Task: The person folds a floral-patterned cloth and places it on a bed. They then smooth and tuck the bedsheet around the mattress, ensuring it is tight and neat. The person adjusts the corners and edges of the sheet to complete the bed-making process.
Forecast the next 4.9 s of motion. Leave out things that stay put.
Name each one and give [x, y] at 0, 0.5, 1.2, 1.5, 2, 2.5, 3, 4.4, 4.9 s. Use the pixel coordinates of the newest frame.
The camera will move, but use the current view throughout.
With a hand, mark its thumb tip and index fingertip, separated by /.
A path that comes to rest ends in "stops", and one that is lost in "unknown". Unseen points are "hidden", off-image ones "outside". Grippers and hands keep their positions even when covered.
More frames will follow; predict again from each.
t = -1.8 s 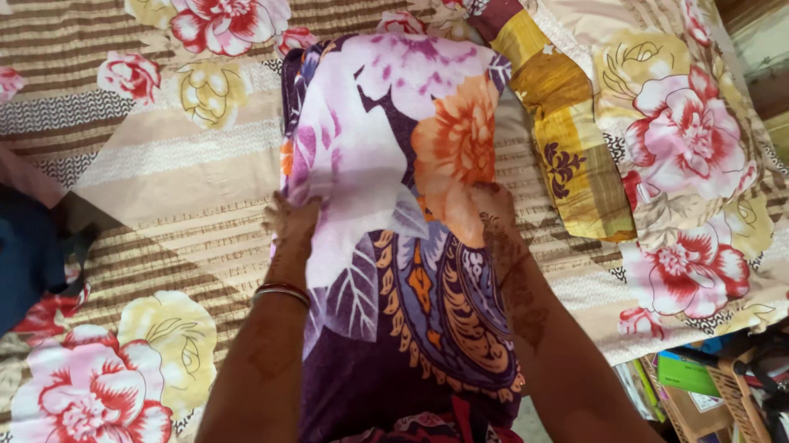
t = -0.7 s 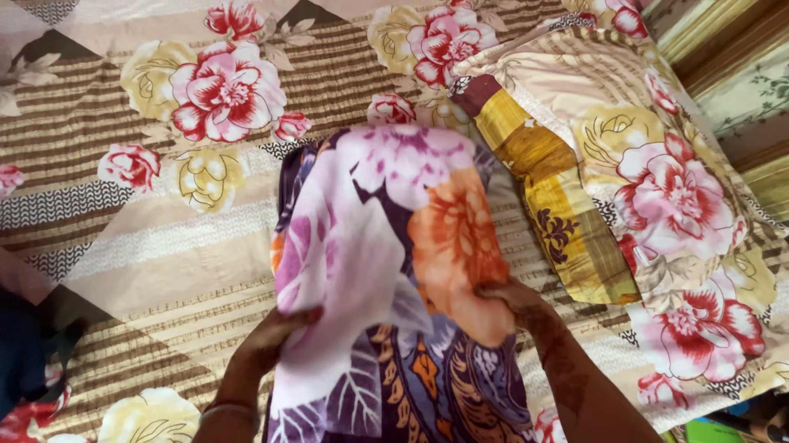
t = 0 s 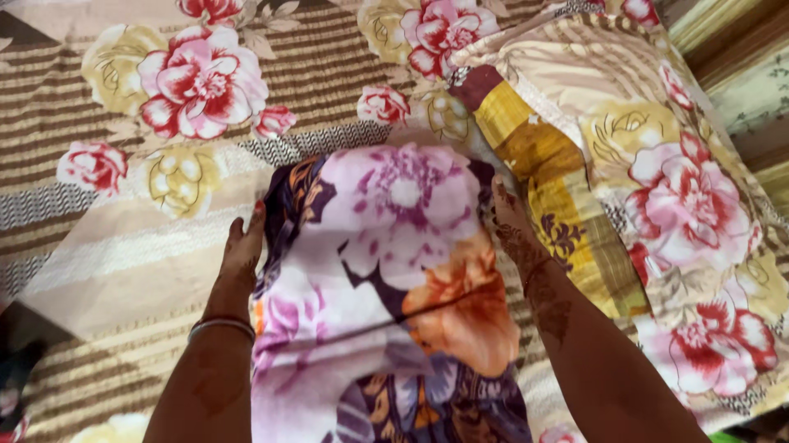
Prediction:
purple floral blanket: [385, 308] [394, 303] [360, 209] [359, 204] [354, 194] [354, 233] [340, 223] [370, 197] [357, 184]
left hand: [260, 211]/[246, 220] [338, 252]/[340, 253] [292, 190]/[204, 165] [299, 219]/[226, 198] [312, 207]/[279, 174] [306, 201]/[291, 186] [388, 211]/[360, 193] [288, 128]/[251, 123] [249, 73]/[201, 56]
right hand: [497, 182]/[494, 210] [466, 187]/[480, 196] [446, 182]/[471, 166] [435, 213]/[450, 197] [420, 199]/[429, 184] [443, 190]/[444, 184] [401, 186]/[403, 165] [427, 102]/[440, 95] [433, 66]/[444, 49]

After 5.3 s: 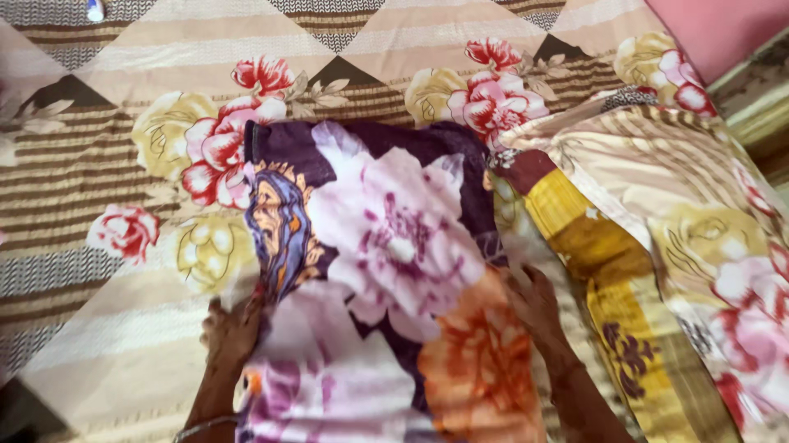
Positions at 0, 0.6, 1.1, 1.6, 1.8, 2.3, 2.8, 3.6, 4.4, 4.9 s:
purple floral blanket: [385, 295] [385, 356] [405, 362] [418, 280] [403, 281] [401, 286] [401, 313] [416, 167] [406, 322] [404, 332]
left hand: [261, 301]/[217, 300] [284, 406]/[295, 406] [244, 376]/[262, 360] [64, 234]/[169, 218] [196, 258]/[217, 254] [189, 241]/[182, 241] [117, 230]/[143, 204] outside outside [349, 372]/[295, 333]
right hand: [502, 275]/[512, 263] [499, 382]/[489, 380] [558, 358]/[543, 338] outside [635, 237]/[601, 223] [595, 239]/[579, 228] [708, 178]/[672, 165] outside outside/[566, 429] [508, 356]/[531, 329]

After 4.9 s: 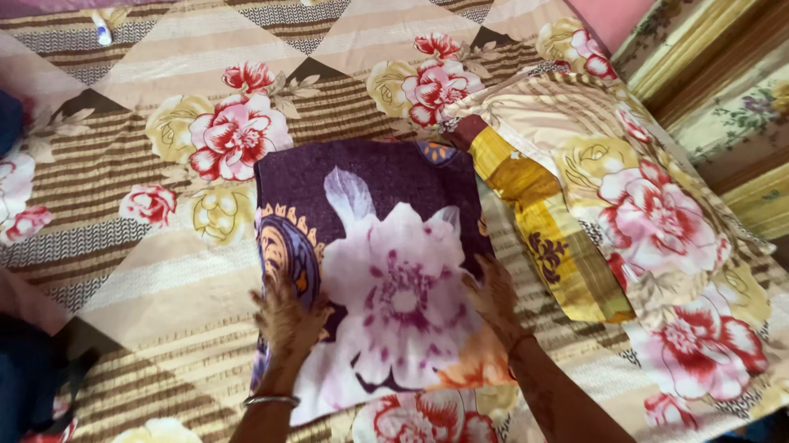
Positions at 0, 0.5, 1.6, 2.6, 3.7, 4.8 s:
left hand: [327, 295]/[278, 269] [381, 226]/[352, 196] [314, 350]/[273, 324] [327, 382]/[334, 347] [323, 227]/[309, 194] [379, 254]/[367, 220]
right hand: [461, 276]/[478, 252] [390, 233]/[392, 201] [451, 328]/[472, 295] [413, 370]/[426, 323] [409, 189]/[414, 147] [385, 248]/[390, 216]

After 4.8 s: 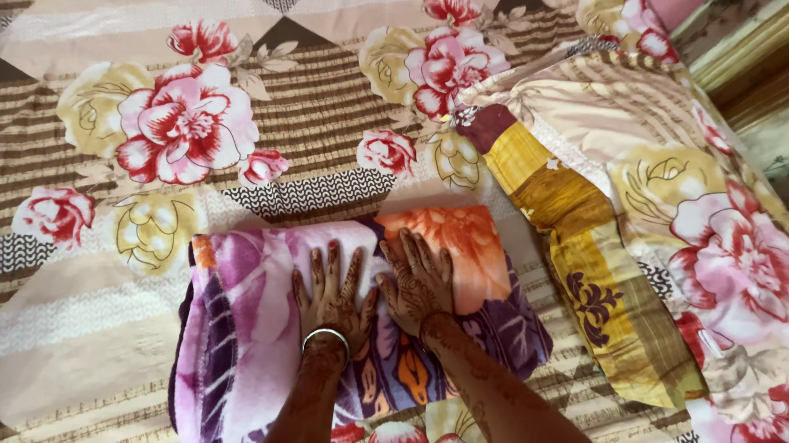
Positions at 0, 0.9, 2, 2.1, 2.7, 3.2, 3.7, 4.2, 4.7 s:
pillow in beige floral pillowcase: [678, 209] [678, 209] [678, 209] [678, 209] [678, 209] [678, 209] [681, 222] [625, 208] [639, 210]
left hand: [373, 291]/[358, 246] [273, 427]/[223, 404] outside outside outside outside [762, 380]/[686, 328] [670, 303]/[611, 296] [698, 318]/[652, 317]
right hand: [381, 280]/[389, 240] [463, 357]/[489, 322] outside outside outside outside outside outside outside

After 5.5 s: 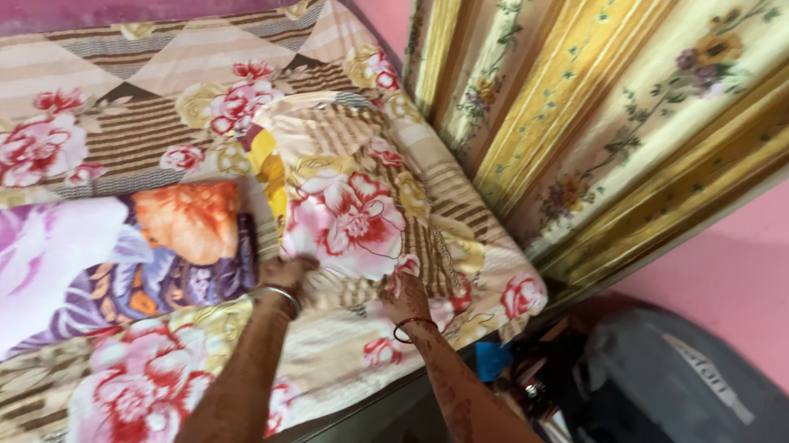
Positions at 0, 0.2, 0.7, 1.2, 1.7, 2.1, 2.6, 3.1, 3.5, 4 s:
pillow in beige floral pillowcase: [345, 203] [315, 207] [268, 249] [272, 247] [289, 241] [286, 241] [276, 239] [271, 233] [261, 236] [257, 242]
left hand: [310, 262]/[302, 259] [215, 269]/[213, 270] [181, 300]/[135, 278] [261, 279]/[232, 233] [302, 254]/[279, 212] [317, 267]/[291, 232] [324, 266]/[287, 220] [293, 255]/[279, 216] [246, 286]/[265, 249] [216, 274]/[222, 244]
right hand: [382, 293]/[399, 272] [350, 298]/[371, 279] [288, 294]/[316, 266] [304, 271]/[331, 243] [336, 244]/[351, 230] [344, 235]/[365, 226] [307, 229]/[306, 240] [291, 236]/[299, 244] [306, 222]/[341, 227] [332, 240]/[368, 230]

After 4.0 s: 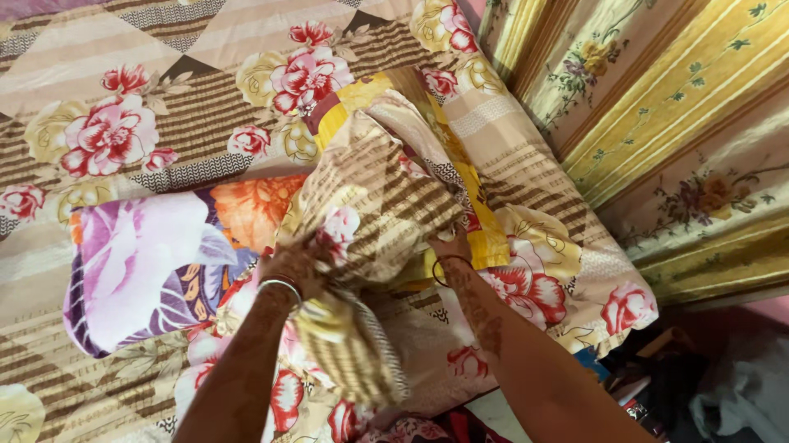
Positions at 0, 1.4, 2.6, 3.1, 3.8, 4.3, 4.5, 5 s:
left hand: [323, 278]/[324, 244] [421, 279]/[411, 217] [422, 257]/[449, 230] [430, 268]/[433, 250] [421, 266]/[426, 232] [391, 294]/[384, 241] [381, 297]/[380, 248] [374, 291]/[343, 231]
right hand: [425, 233]/[461, 221] [444, 229]/[454, 200] [444, 269]/[439, 251] [449, 245]/[450, 244] [440, 229]/[446, 229] [411, 245]/[426, 223] [406, 250]/[426, 222] [405, 258]/[415, 230]

